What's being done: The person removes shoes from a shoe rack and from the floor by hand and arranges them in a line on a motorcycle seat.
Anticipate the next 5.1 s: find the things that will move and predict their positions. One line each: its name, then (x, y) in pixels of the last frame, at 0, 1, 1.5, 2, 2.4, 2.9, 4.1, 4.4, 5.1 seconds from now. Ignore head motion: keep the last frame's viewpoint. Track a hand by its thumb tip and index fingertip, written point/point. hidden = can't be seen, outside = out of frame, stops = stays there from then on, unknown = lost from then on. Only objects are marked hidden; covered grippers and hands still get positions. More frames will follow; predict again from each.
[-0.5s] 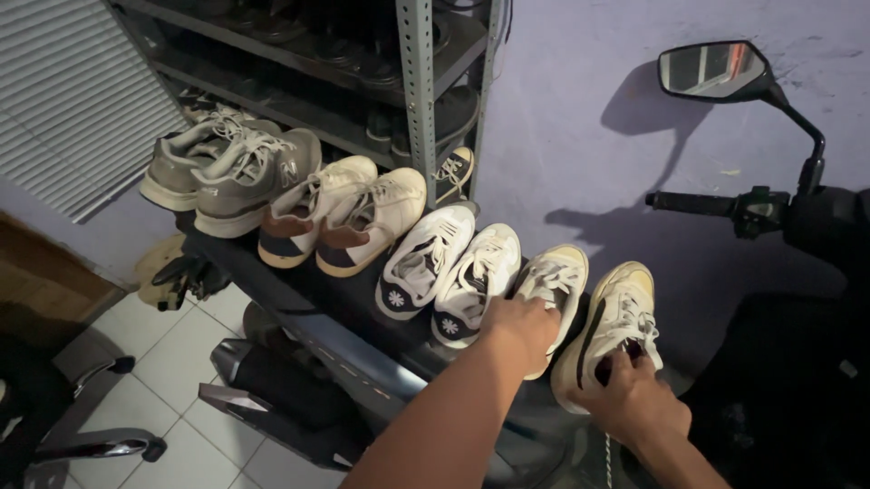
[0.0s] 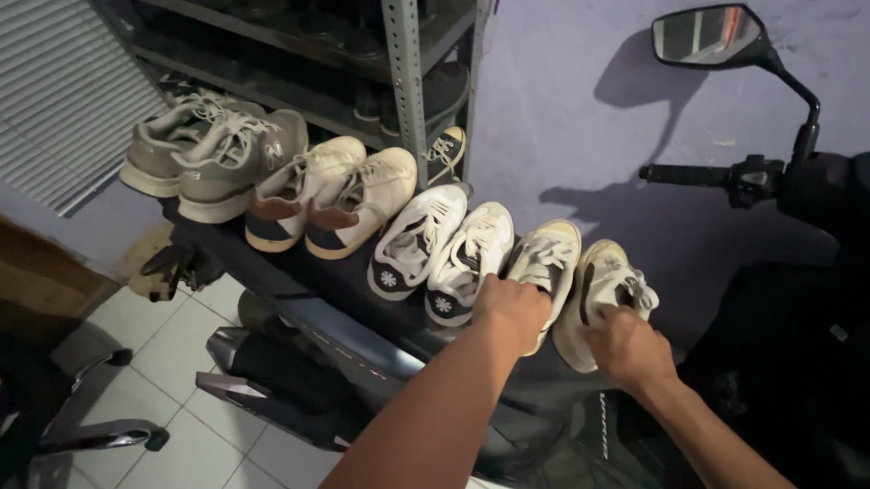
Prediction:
cream sneaker with black side stripe: (602, 302) (606, 298) (555, 294) (555, 294) hidden hidden hidden hidden hidden
left hand: (524, 327)/(530, 319) (549, 328)/(539, 290) (449, 278)/(452, 259) (176, 226)/(191, 213) outside/(8, 154) outside outside (46, 11)/(65, 11) (118, 62)/(128, 49)
right hand: (584, 330)/(597, 313) (573, 351)/(618, 318) (520, 304)/(557, 258) (192, 235)/(184, 168) (42, 161)/(22, 107) (17, 50)/(27, 24) outside (82, 17)/outside (172, 88)/(194, 63)

